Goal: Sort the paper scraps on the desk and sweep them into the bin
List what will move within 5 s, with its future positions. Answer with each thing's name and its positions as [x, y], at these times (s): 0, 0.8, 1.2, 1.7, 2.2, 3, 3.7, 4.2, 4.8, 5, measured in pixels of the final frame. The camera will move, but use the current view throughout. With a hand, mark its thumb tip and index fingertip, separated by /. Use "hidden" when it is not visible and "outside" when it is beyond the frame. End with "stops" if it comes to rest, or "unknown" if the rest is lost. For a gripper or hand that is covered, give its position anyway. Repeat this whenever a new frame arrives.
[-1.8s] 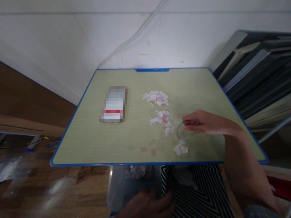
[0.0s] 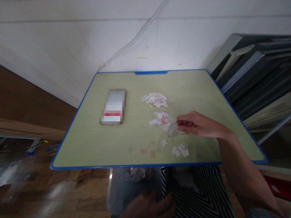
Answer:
clear plastic protractor: [177, 128] [176, 134] [176, 133] [176, 136] [178, 135] [172, 133] [186, 135] [182, 121] [175, 126] [174, 126]
right hand: [176, 129]/[185, 132] [174, 132]/[182, 135] [174, 132]/[183, 135] [175, 135]/[184, 136] [176, 136]/[184, 137] [171, 131]/[179, 134] [184, 132]/[195, 134] [180, 122]/[189, 125] [175, 125]/[183, 128] [174, 125]/[183, 129]

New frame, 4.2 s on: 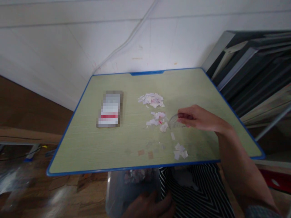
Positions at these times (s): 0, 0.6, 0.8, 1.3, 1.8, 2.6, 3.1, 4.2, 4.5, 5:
clear plastic protractor: [179, 121] [171, 126] [171, 126] [174, 126] [172, 125] [173, 125] [172, 125] [182, 123] [175, 128] [184, 123]
right hand: [177, 121]/[186, 124] [171, 125]/[180, 128] [170, 125]/[179, 128] [172, 125]/[180, 128] [172, 125]/[178, 127] [174, 126]/[180, 128] [172, 124]/[180, 127] [181, 121]/[189, 124] [174, 125]/[183, 128] [182, 123]/[191, 125]

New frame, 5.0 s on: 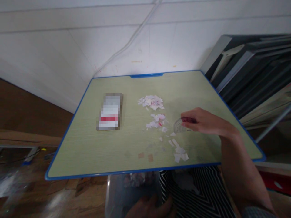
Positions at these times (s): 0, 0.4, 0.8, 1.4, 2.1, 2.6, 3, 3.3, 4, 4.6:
clear plastic protractor: [183, 125] [176, 127] [174, 121] [179, 123] [173, 131] [179, 132] [180, 137] [175, 131] [175, 132] [177, 133]
right hand: [182, 125]/[191, 127] [175, 125]/[184, 128] [174, 121]/[181, 124] [179, 123]/[184, 126] [173, 129]/[182, 132] [178, 132]/[186, 134] [180, 135]/[187, 137] [173, 130]/[181, 132] [174, 132]/[182, 134] [176, 131]/[184, 133]

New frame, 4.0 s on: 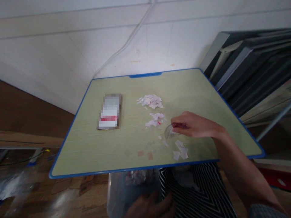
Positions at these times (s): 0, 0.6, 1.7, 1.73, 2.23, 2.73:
clear plastic protractor: [174, 130] [176, 131] [175, 132] [176, 133] [169, 121] [169, 139]
right hand: [173, 130]/[181, 132] [175, 129]/[183, 131] [172, 133]/[181, 134] [172, 134]/[181, 135] [169, 123]/[177, 127] [168, 141]/[171, 147]

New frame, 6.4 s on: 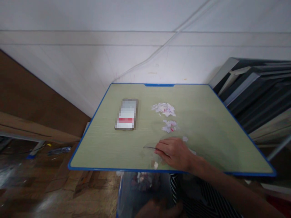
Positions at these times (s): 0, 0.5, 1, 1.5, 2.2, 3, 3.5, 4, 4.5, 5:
clear plastic protractor: [154, 150] [163, 138] [164, 146] [147, 155] [164, 148] [192, 153] [205, 169] [187, 118] [191, 132] [192, 142]
small bunch of white paper scraps: hidden [194, 163] [194, 163] [194, 163] [195, 164] [196, 164] [201, 188] hidden hidden hidden
right hand: [155, 149]/[158, 152] [163, 141]/[167, 146] [166, 146]/[172, 154] [149, 155]/[154, 159] [166, 148]/[172, 154] [194, 151]/[198, 158] [206, 169]/[207, 173] [188, 120]/[191, 124] [191, 131]/[195, 134] [192, 142]/[197, 149]

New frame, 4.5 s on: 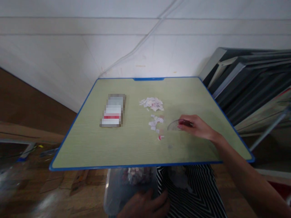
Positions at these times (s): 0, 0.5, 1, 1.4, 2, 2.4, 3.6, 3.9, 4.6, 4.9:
clear plastic protractor: [178, 125] [178, 135] [183, 142] [171, 146] [172, 142] [171, 141] [167, 146] [162, 151] [162, 154] [168, 144]
red and white paper scrap: [161, 137] [161, 137] [161, 137] [161, 137] [159, 139] [152, 156] [152, 156] [152, 156] [152, 155] [158, 144]
right hand: [177, 125]/[181, 128] [178, 136]/[183, 142] [185, 142]/[191, 149] [170, 146]/[174, 152] [174, 140]/[179, 147] [173, 140]/[177, 147] [169, 146]/[175, 152] [163, 150]/[167, 156] [161, 153]/[166, 157] [167, 144]/[172, 150]

